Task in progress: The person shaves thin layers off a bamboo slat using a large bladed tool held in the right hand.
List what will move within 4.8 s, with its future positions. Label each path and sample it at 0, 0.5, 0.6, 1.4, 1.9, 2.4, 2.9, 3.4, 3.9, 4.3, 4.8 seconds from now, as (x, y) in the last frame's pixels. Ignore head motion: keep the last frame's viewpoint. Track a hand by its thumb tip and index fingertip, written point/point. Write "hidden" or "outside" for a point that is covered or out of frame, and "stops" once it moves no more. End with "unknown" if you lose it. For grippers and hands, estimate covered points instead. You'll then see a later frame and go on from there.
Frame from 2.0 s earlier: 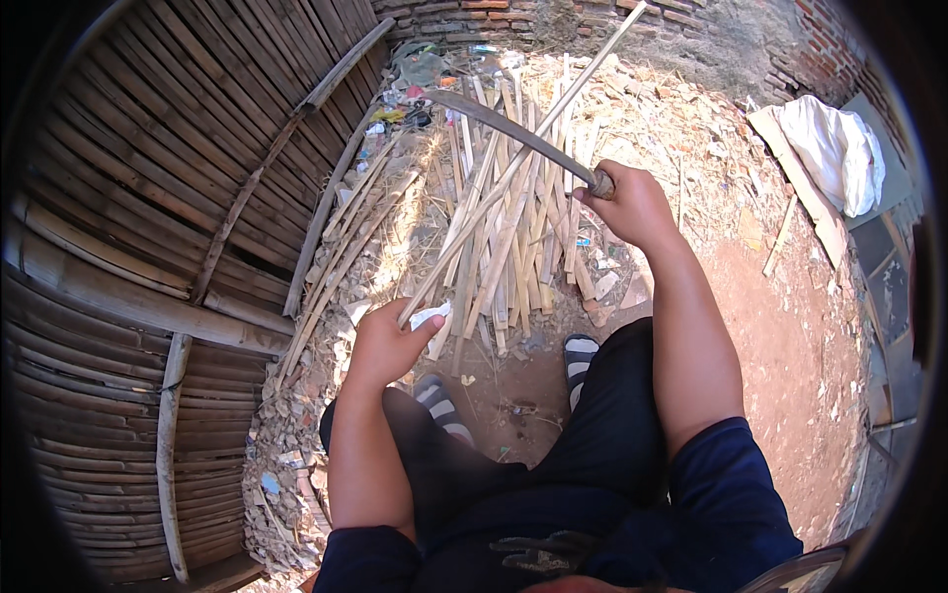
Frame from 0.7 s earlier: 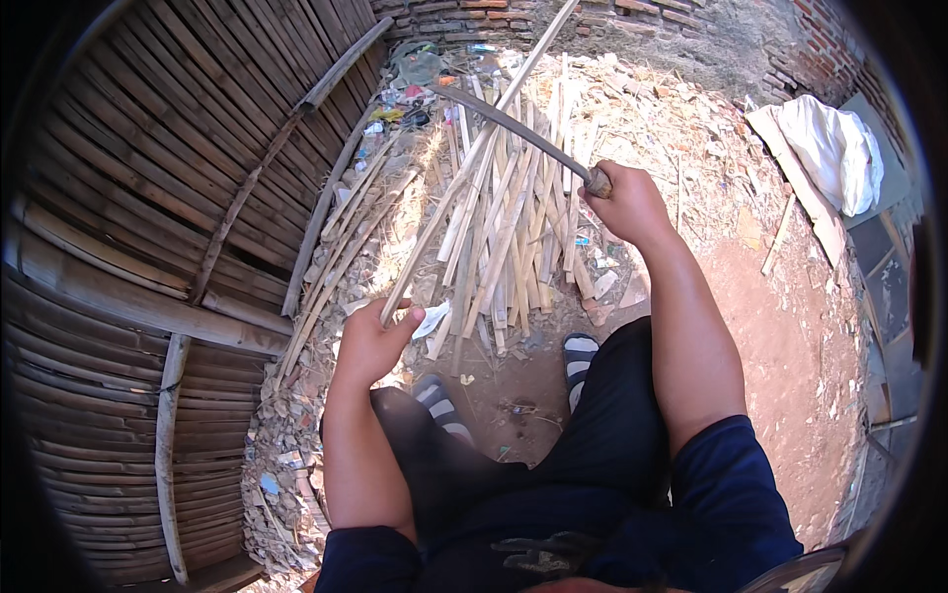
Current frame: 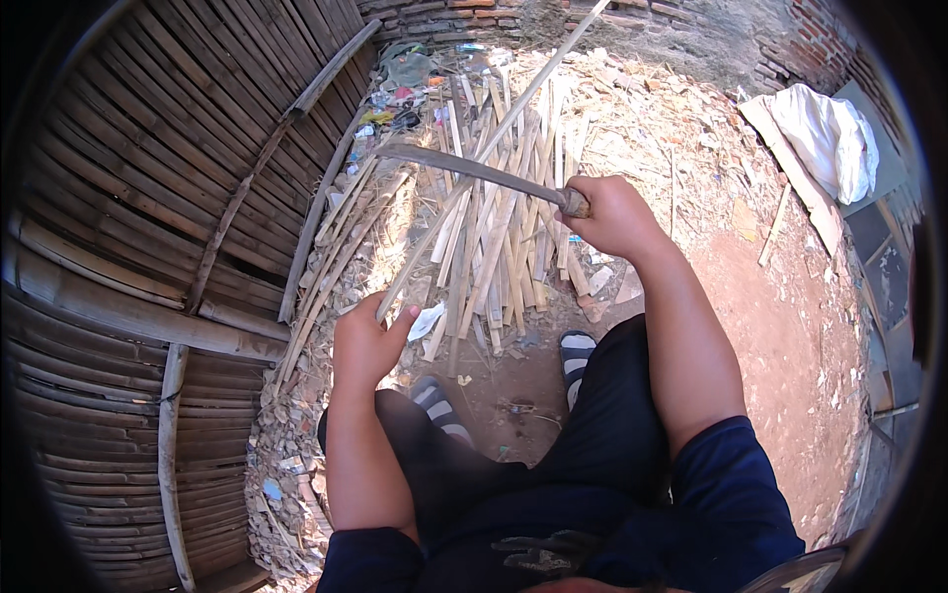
machete with wooden handle: (486, 172) (524, 130) (481, 186) (451, 259) (446, 271) (467, 220) (513, 132) (458, 205) (435, 263) (433, 258) (429, 275)
long bamboo slat: (484, 154) (489, 157) (482, 159) (489, 166) (495, 165) (490, 172) (470, 167) (466, 170) (469, 175) (474, 174) (504, 179)
left hand: (418, 312)/(392, 301) (418, 314)/(394, 304) (421, 315)/(397, 305) (422, 323)/(401, 308) (425, 322)/(404, 308) (432, 323)/(411, 309) (425, 319)/(405, 308) (429, 320)/(411, 309) (431, 319)/(408, 305) stops
right hand: (563, 218)/(573, 204) (571, 204)/(585, 195) (559, 229)/(569, 214) (547, 252)/(553, 234) (542, 265)/(546, 248) (559, 241)/(559, 226) (576, 202)/(581, 187) (549, 229)/(551, 215) (536, 262)/(534, 243) (527, 264)/(528, 243) (518, 268)/(521, 250)

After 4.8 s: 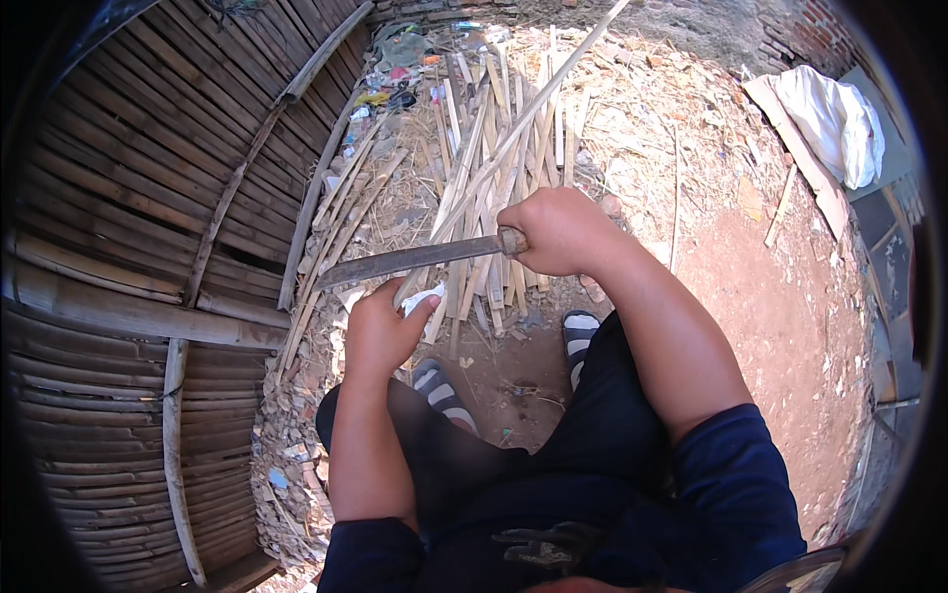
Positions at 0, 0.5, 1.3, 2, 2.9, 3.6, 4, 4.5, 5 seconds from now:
machete with wooden handle: (424, 256) (421, 227) (418, 257) (478, 142) (452, 225) (476, 155) (462, 196) (469, 182) (473, 163)
long bamboo slat: (501, 154) (471, 153) (469, 154) (478, 157) (474, 146) (486, 140) (472, 147) (493, 148) (497, 144)
left hand: (433, 298)/(407, 281) (441, 296)/(414, 278) (445, 302)/(421, 288) (449, 312)/(430, 297) (444, 310)/(429, 293) (440, 319)/(425, 299) (438, 312)/(417, 293) (429, 304)/(406, 285) (435, 309)/(412, 287)
right hand: (517, 247)/(520, 228) (518, 245)/(517, 226) (514, 244)/(516, 226) (562, 185)/(570, 171) (551, 217)/(554, 205) (569, 183)/(578, 175) (559, 202)/(570, 189) (566, 200)/(576, 190) (563, 196)/(573, 180)

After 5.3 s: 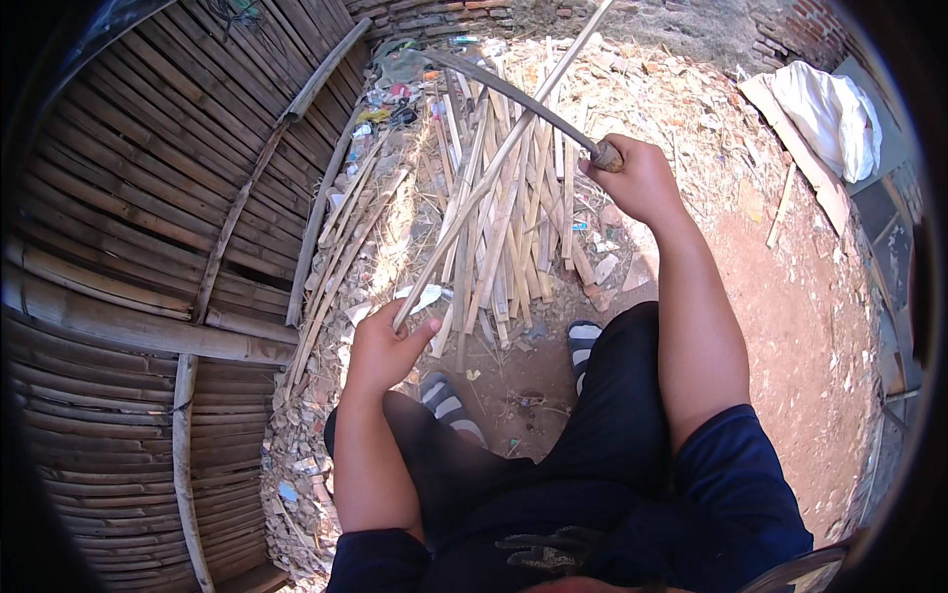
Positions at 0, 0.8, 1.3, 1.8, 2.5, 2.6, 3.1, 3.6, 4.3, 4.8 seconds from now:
machete with wooden handle: (527, 101) (523, 106) (546, 86) (538, 95) (536, 98) (498, 131) (520, 122) (540, 85) (502, 138) (563, 88)
right hand: (584, 168)/(602, 165) (581, 173)/(595, 166) (589, 159)/(606, 160) (592, 159)/(605, 156) (589, 167)/(602, 161) (573, 184)/(587, 173) (583, 183)/(595, 173) (592, 169)/(607, 166) (580, 188)/(592, 176) (601, 164)/(613, 158)

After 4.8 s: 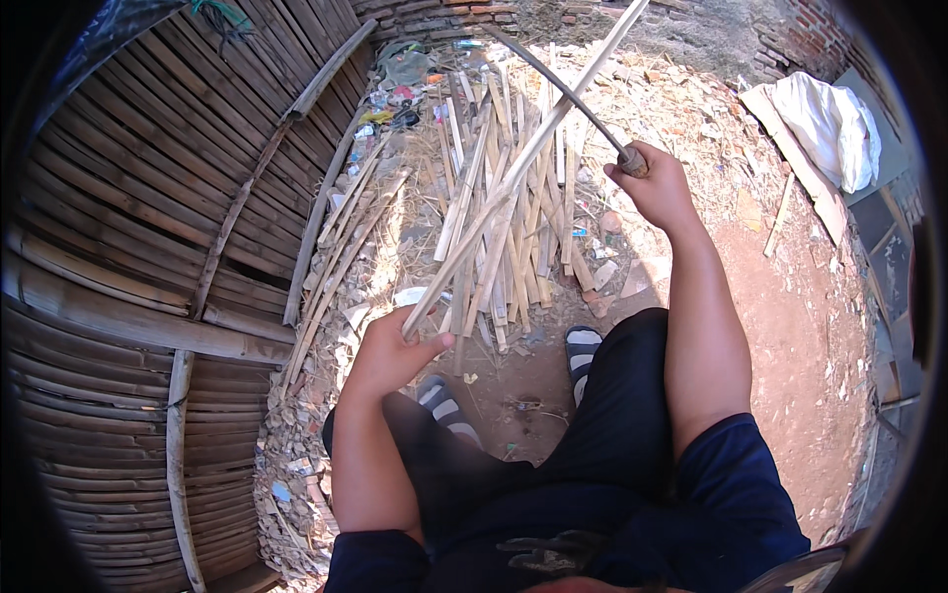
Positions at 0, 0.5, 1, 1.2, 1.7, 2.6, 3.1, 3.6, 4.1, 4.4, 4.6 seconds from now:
machete with wooden handle: (570, 95) (553, 102) (461, 243) (453, 248) (480, 190) (464, 220) (505, 143) (474, 183) (451, 254) (488, 175) (464, 216)
long bamboo slat: (518, 168) (514, 172) (514, 172) (509, 175) (499, 169) (476, 169) (483, 172) (480, 166) (479, 174) (483, 159) (472, 171)
right hand: (606, 171)/(618, 166) (607, 170)/(616, 166) (557, 243)/(559, 229) (559, 241)/(553, 228) (574, 215)/(579, 203) (562, 231)/(561, 216) (584, 195)/(593, 183) (568, 211)/(579, 201) (550, 245)/(555, 229) (568, 208)/(583, 195) (559, 225)/(567, 210)

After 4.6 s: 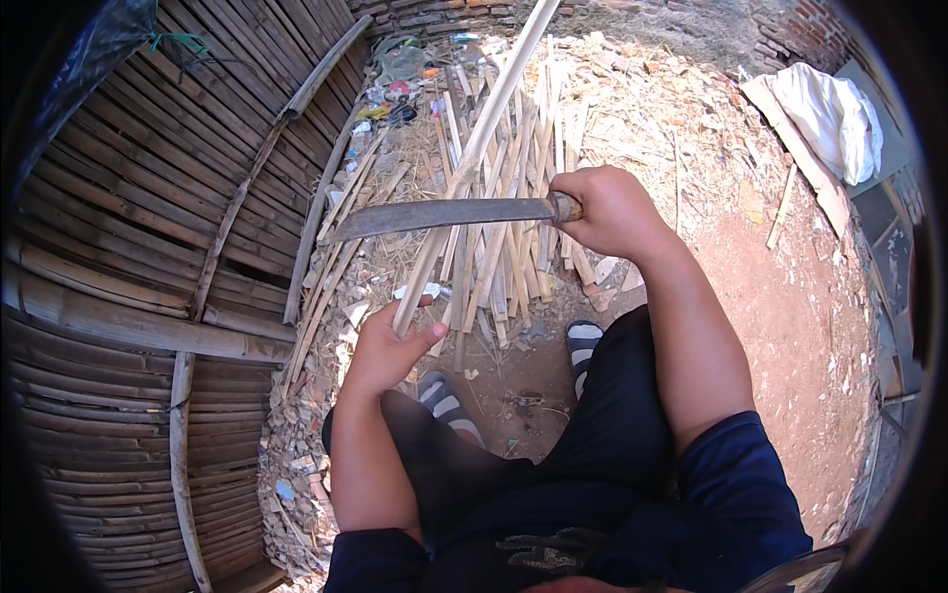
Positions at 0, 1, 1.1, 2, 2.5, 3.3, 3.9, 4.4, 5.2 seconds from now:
machete with wooden handle: (459, 212) (460, 183) (465, 187) (431, 272) (437, 248) (432, 251) (457, 171) (428, 275) (496, 132)
right hand: (556, 220)/(563, 204) (553, 205)/(568, 195) (551, 207)/(570, 194) (537, 244)/(535, 230) (544, 234)/(548, 224) (544, 224)/(547, 214) (558, 198)/(559, 189) (528, 240)/(525, 230) (569, 182)/(577, 176)

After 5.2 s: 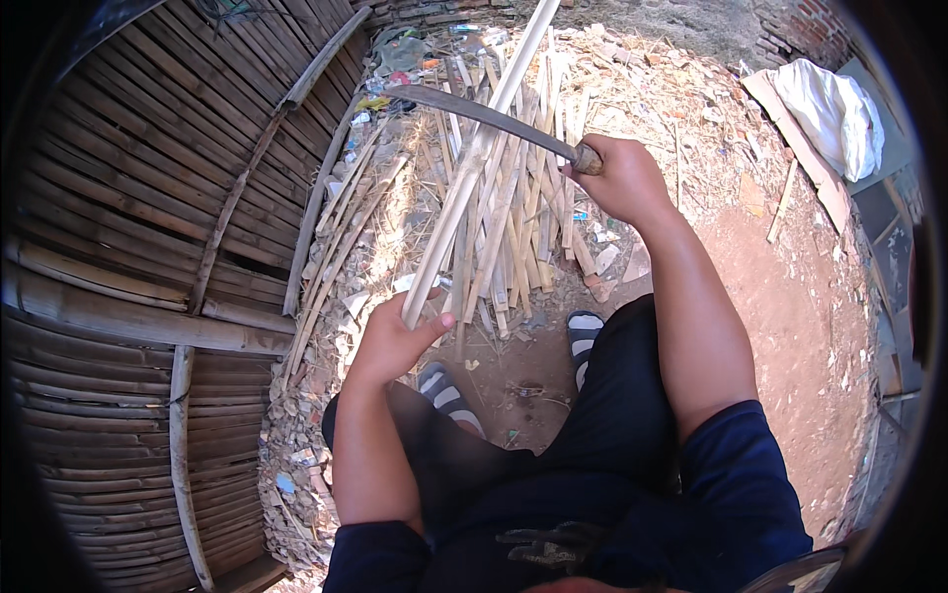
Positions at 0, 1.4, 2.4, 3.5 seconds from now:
machete with wooden handle: (498, 120) (443, 206) (430, 183) (438, 160)
long bamboo slat: (472, 163) (466, 155) (439, 165) (428, 189)
left hand: (453, 318)/(434, 296) (450, 313)/(428, 291) (439, 312)/(414, 287) (439, 307)/(415, 281)
right hand: (571, 170)/(579, 164) (545, 212)/(550, 199) (529, 204)/(541, 189) (534, 196)/(543, 176)

